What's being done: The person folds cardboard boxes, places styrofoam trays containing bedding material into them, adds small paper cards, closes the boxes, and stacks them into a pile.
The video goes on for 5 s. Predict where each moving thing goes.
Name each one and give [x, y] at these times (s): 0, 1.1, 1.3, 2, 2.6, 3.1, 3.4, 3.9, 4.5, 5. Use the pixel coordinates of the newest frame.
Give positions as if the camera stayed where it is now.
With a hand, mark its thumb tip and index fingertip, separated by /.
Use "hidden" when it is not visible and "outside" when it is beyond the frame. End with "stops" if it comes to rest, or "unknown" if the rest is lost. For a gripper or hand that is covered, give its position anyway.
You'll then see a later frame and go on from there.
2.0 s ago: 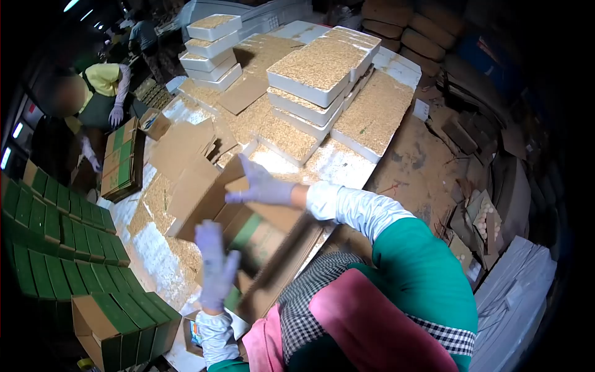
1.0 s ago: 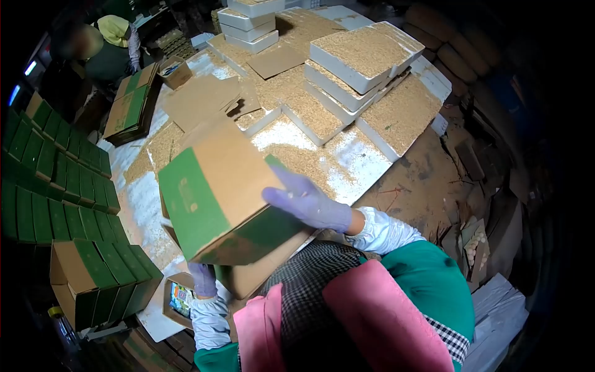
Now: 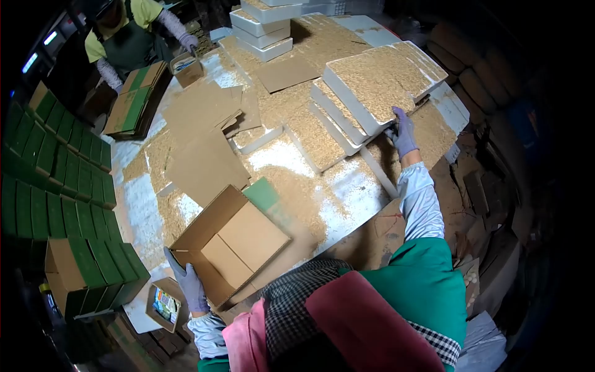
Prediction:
green and brown cardboard box: [230, 246] [219, 260] [221, 259] [221, 259] [221, 259] [221, 259] [227, 253] [169, 255] [57, 282] [55, 272]
green and brown cardboard box: [277, 219] [277, 219] [277, 219] [277, 219] [277, 219] [277, 219] [277, 219] [277, 219] [277, 219] [229, 255]
white foam tray of bedding: [374, 86] [235, 243] [243, 241] [245, 246] [245, 246] hidden hidden hidden hidden hidden
flat brown cardboard sheet: [206, 166] [206, 166] [206, 166] [202, 169] [169, 238] [222, 258] [228, 255] [176, 255] [45, 276] hidden
small colorful paper card: [166, 304] [166, 304] [166, 304] [169, 301] [211, 273] hidden hidden hidden hidden hidden
left hand: [188, 268]/[164, 249] [176, 265]/[163, 252] [166, 289]/[160, 282] [172, 298]/[163, 302] [197, 283]/[196, 276] [215, 284]/[215, 271] [219, 270]/[199, 260] [154, 292]/[140, 276] [74, 304]/[74, 307] [204, 313]/[191, 297]
right hand: [394, 106]/[391, 113] [250, 235]/[240, 205] [262, 224]/[254, 208] [223, 176]/[223, 151] [222, 250]/[193, 253] [244, 268]/[235, 251] [257, 258]/[244, 242] [205, 239]/[206, 222] [53, 266]/[63, 245] [249, 253]/[254, 208]

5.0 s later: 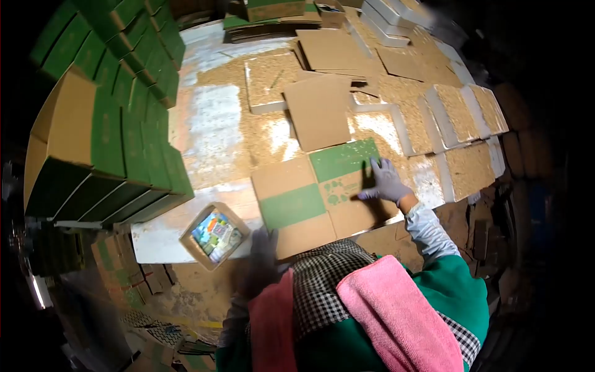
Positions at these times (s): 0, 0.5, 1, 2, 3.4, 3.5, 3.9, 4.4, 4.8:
green and brown cardboard box: [318, 197] [367, 178] [381, 176] [370, 169] [347, 174] [332, 180] [344, 185] [353, 179] [353, 179]
white foam tray of bedding: [456, 113] [456, 113] [456, 113] [456, 113] [425, 134] [408, 149] [358, 176] [348, 181] [344, 182]
left hand: [280, 253]/[269, 230] [304, 243]/[281, 227] [370, 190]/[366, 149] [290, 194]/[275, 177] [297, 164]/[275, 148] [299, 158]/[278, 146] [307, 168]/[289, 150] [233, 217]/[221, 211] [225, 236]/[222, 236]
right hand: [355, 198]/[369, 159] [412, 209]/[420, 171] [392, 150]/[406, 114] [409, 195]/[401, 150] [464, 152]/[458, 140] [457, 152]/[450, 134] [397, 162]/[393, 131] [380, 163]/[381, 151] [342, 110]/[348, 111]

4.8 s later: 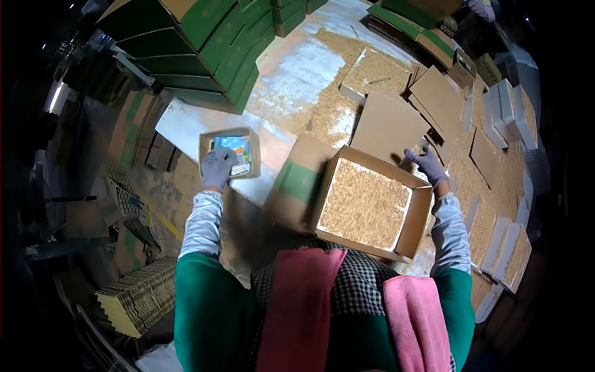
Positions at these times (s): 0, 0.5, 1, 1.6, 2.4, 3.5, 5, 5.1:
green and brown cardboard box: [372, 205] [372, 205] [372, 205] [372, 205] [369, 98] outside stops
green and brown cardboard box: [297, 183] [297, 183] [297, 183] [297, 183] [297, 183] [344, 198] [389, 244] [379, 235]
flat brown cardboard sheet: [389, 128] [410, 131] [417, 149] [374, 210] [365, 88] hidden hidden hidden
small colorful paper card: [233, 154] [236, 156] [359, 217] hidden hidden hidden hidden hidden
left hand: [238, 161]/[235, 159] [236, 155]/[228, 145] [344, 191]/[349, 181] [333, 222]/[344, 195] [206, 69]/[191, 52] [278, 223]/[293, 190] [390, 234]/[399, 212] [376, 240]/[394, 211]
right hand: [411, 147]/[414, 153] [427, 157]/[426, 148] [428, 202]/[430, 180] [407, 238]/[410, 221] [413, 152]/[404, 134] [362, 249]/[402, 230] [426, 248]/[440, 232] [416, 237]/[420, 221]

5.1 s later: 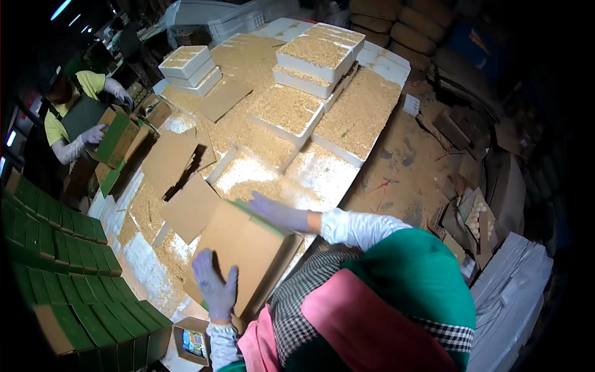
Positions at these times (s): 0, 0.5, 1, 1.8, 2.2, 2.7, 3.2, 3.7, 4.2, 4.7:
green and brown cardboard box: [244, 256] [232, 259] [234, 264] [236, 271] [233, 261] [234, 251] [234, 251] [234, 251] [234, 251] [213, 266]
white foam tray of bedding: [284, 110] [284, 110] [286, 112] [220, 230] [230, 240] [256, 239] [258, 244] hidden hidden hidden
flat brown cardboard sheet: [191, 207] [191, 207] [191, 207] [191, 207] [191, 207] [191, 207] [188, 212] [205, 263] [222, 260] [217, 269]
left hand: [233, 269]/[207, 254] [200, 299]/[177, 290] [202, 296]/[181, 290] [180, 274]/[172, 267] [182, 271]/[170, 266] [191, 334]/[187, 338] [184, 343]/[185, 345] [160, 307]/[155, 301] [207, 293]/[187, 284] [205, 284]/[191, 278]
right hand: [246, 219]/[244, 204] [235, 309]/[219, 297] [297, 125]/[317, 125] [222, 233]/[226, 189] [223, 245]/[222, 205] [257, 240]/[250, 230] [207, 202]/[211, 198] [227, 217]/[221, 220] [249, 223]/[234, 218] [227, 245]/[223, 218]

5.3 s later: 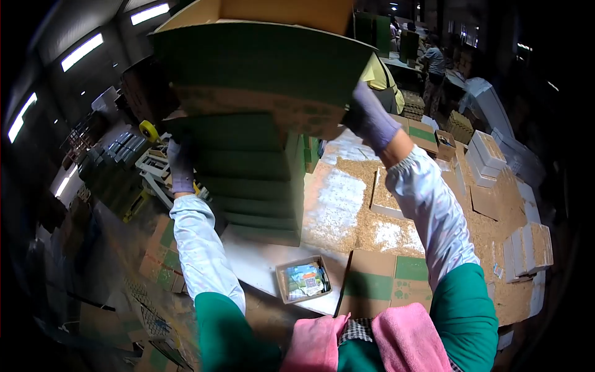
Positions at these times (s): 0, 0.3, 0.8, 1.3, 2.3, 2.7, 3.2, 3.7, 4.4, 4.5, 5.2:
green and brown cardboard box: [265, 65] [224, 80] [228, 86] stops
green and brown cardboard box: [386, 284] [386, 284] [398, 287] [435, 274] [433, 281] [428, 275] [393, 292] [394, 291] [419, 286] [422, 285] [421, 281]
white foam tray of bedding: [481, 259] [481, 259] [481, 259] [481, 259] [481, 259] [481, 259] [476, 259] [481, 271] [425, 280] [423, 283] [419, 282]
left hand: [186, 131]/[182, 132] [181, 134]/[176, 130] [361, 312]/[361, 282] [395, 289]/[389, 267] [436, 285]/[439, 269] [363, 275]/[362, 263] [375, 284]/[367, 265] [379, 278]/[371, 261] [406, 257]/[398, 243] [415, 248]/[409, 233] [442, 207]/[440, 202]
right hand: [346, 54]/[321, 71] [269, 91]/[267, 71] [424, 302]/[448, 281] [462, 297]/[470, 280] [460, 278]/[468, 262] [450, 285]/[449, 281] [481, 270]/[481, 281] [495, 286]/[492, 283] [451, 276]/[453, 265] [448, 279]/[451, 269] [492, 272]/[497, 268]

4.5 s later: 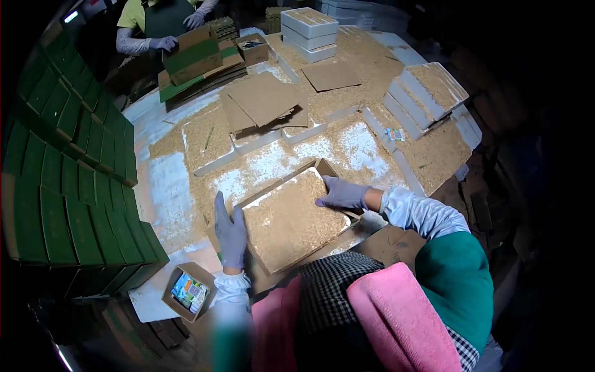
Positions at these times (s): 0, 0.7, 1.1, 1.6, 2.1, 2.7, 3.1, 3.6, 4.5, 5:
green and brown cardboard box: [293, 221] [291, 216] [291, 216] [291, 216] [291, 216] [263, 224] hidden hidden hidden hidden
green and brown cardboard box: [234, 258] [234, 258] [234, 258] [234, 258] [234, 258] [234, 258] [234, 258] [234, 258] [275, 233] [281, 211]
flat brown cardboard sheet: [263, 99] [268, 96] [255, 89] [289, 211] [296, 214] hidden hidden hidden hidden hidden
left hand: [239, 205]/[224, 192] [263, 121]/[259, 117] [250, 113]/[245, 103] [341, 219]/[331, 207] [284, 250]/[277, 237] [250, 241]/[230, 225] unknown
right hand: [315, 202]/[318, 182] [389, 140]/[393, 132] [354, 155]/[348, 146] [312, 204]/[297, 190] [337, 183]/[328, 159] [299, 203]/[294, 176] [62, 127]/[47, 104] unknown

